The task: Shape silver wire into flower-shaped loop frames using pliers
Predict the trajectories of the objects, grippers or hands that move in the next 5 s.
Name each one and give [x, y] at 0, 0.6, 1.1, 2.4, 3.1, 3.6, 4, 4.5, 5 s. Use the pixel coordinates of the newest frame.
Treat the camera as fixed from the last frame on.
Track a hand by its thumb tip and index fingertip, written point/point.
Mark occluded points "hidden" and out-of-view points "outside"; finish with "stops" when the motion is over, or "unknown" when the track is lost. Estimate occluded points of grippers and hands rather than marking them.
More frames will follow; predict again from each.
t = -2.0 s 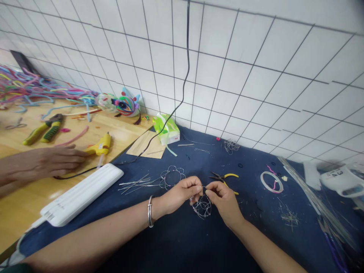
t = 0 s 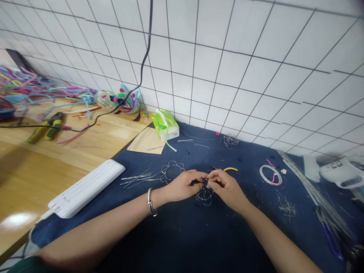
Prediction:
silver wire loop frame: [204, 193] [199, 187] [200, 189] [202, 192] [197, 187] [197, 190] [197, 194] [198, 187] [199, 185]
left hand: [203, 185]/[208, 187] [200, 177]/[202, 178] [199, 179]/[200, 180] [203, 188]/[204, 185] [199, 181]/[198, 178] [198, 185]/[200, 181] [199, 186]/[202, 182] [190, 188]/[193, 190] [194, 187]/[196, 188]
right hand: [212, 183]/[209, 179] [208, 187]/[208, 181] [208, 186]/[208, 180] [210, 184]/[209, 179] [209, 184]/[205, 187] [208, 186]/[203, 178] [204, 187]/[202, 186] [207, 185]/[206, 186] [207, 186]/[206, 187]

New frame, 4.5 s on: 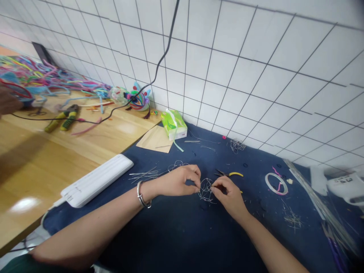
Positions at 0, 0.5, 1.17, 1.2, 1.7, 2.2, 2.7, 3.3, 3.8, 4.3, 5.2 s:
silver wire loop frame: [206, 190] [207, 188] [208, 186] [208, 186] [206, 188] [207, 186] [206, 189] [206, 193] [201, 173] [210, 184] [210, 186]
left hand: [199, 190]/[202, 192] [202, 189]/[204, 190] [202, 187]/[208, 177] [201, 186]/[208, 177] [200, 184]/[202, 186] [202, 183]/[205, 186] [197, 182]/[205, 185] [206, 188]/[217, 186] [201, 170]/[199, 169] [210, 181]/[207, 179] [212, 182]/[210, 181]
right hand: [215, 188]/[213, 189] [214, 189]/[214, 190] [216, 188]/[215, 189] [216, 188]/[215, 190] [213, 191]/[212, 193] [215, 189]/[214, 189] [212, 190]/[211, 191] [213, 187]/[212, 186] [218, 186]/[216, 184] [219, 189]/[219, 184] [212, 191]/[214, 178]

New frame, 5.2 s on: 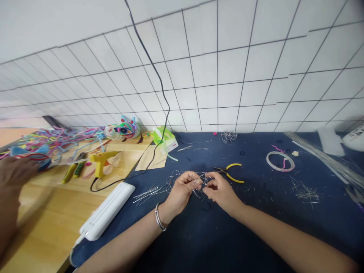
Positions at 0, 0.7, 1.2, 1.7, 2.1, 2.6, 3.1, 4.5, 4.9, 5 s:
silver wire loop frame: [201, 185] [197, 181] [200, 182] [200, 185] [197, 186] [199, 187] [197, 185] [198, 196] [200, 191] [203, 188]
left hand: [199, 181]/[198, 180] [196, 178]/[195, 177] [198, 180]/[196, 179] [199, 184]/[197, 183] [198, 184]/[197, 183] [198, 185]/[198, 184] [194, 188]/[201, 185] [192, 190]/[196, 189] [190, 186]/[194, 186] [190, 185]/[194, 185]
right hand: [204, 189]/[205, 176] [200, 203]/[194, 199] [201, 205]/[192, 191] [204, 205]/[197, 184] [208, 191]/[210, 174] [211, 188]/[208, 179] [206, 190]/[205, 179] [205, 192]/[198, 182] [207, 188]/[205, 181] [208, 184]/[207, 178]

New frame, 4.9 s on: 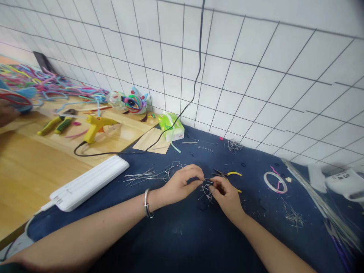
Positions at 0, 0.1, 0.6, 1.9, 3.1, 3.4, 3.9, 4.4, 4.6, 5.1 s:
left hand: [200, 181]/[205, 182] [200, 181]/[205, 181] [202, 189]/[209, 194] [201, 184]/[204, 187] [206, 184]/[204, 184] [205, 185]/[204, 186] [205, 189]/[207, 190] [203, 187]/[204, 180] [203, 188]/[203, 179] [203, 191]/[203, 177]
right hand: [212, 188]/[211, 181] [214, 185]/[214, 179] [213, 187]/[212, 182] [213, 190]/[212, 178] [215, 192]/[217, 176] [215, 191]/[217, 177] [216, 190]/[212, 183] [217, 189]/[215, 186] [218, 189]/[214, 181] [216, 192]/[210, 190]

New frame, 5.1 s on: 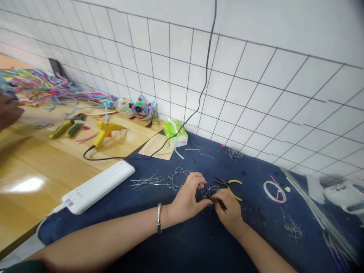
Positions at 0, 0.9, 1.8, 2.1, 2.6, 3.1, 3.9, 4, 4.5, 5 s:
silver wire loop frame: [209, 196] [209, 194] [209, 197] [210, 199] [210, 200] [210, 199] [209, 203] stops
left hand: [207, 199]/[206, 185] [206, 201]/[204, 184] [203, 197]/[209, 187] [205, 198]/[213, 192] [204, 197]/[213, 188] [205, 199]/[213, 188] [204, 199]/[216, 192] [204, 198]/[215, 191] [205, 198]/[214, 189] [205, 196]/[209, 189]
right hand: [218, 200]/[213, 198] [217, 199]/[212, 198] [217, 200]/[211, 198] [216, 200]/[211, 200] [216, 200]/[211, 198] [216, 200]/[213, 196] [214, 199]/[210, 197] [214, 199]/[211, 196] [217, 199]/[209, 196] [216, 200]/[212, 190]

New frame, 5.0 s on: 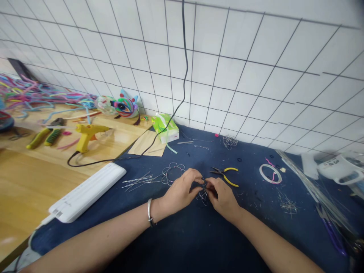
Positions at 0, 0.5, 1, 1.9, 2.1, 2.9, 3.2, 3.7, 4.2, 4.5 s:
silver wire loop frame: [204, 193] [203, 193] [212, 183] [222, 148] [233, 141] [235, 145] [234, 146] [233, 147] [229, 147] [227, 146]
left hand: [199, 187]/[202, 180] [200, 186]/[204, 182] [197, 177]/[197, 176] [210, 160]/[207, 140] [226, 156]/[226, 132] [226, 151]/[228, 145] [225, 153]/[228, 147] [225, 158]/[229, 153] [228, 159]/[226, 156] [233, 161]/[229, 153]
right hand: [211, 190]/[205, 180] [210, 191]/[203, 181] [215, 183]/[213, 179] [225, 144]/[226, 140] [237, 139]/[238, 136] [240, 144]/[239, 139] [239, 144]/[238, 139] [236, 145]/[235, 141] [230, 146]/[230, 142] [230, 145]/[230, 142]

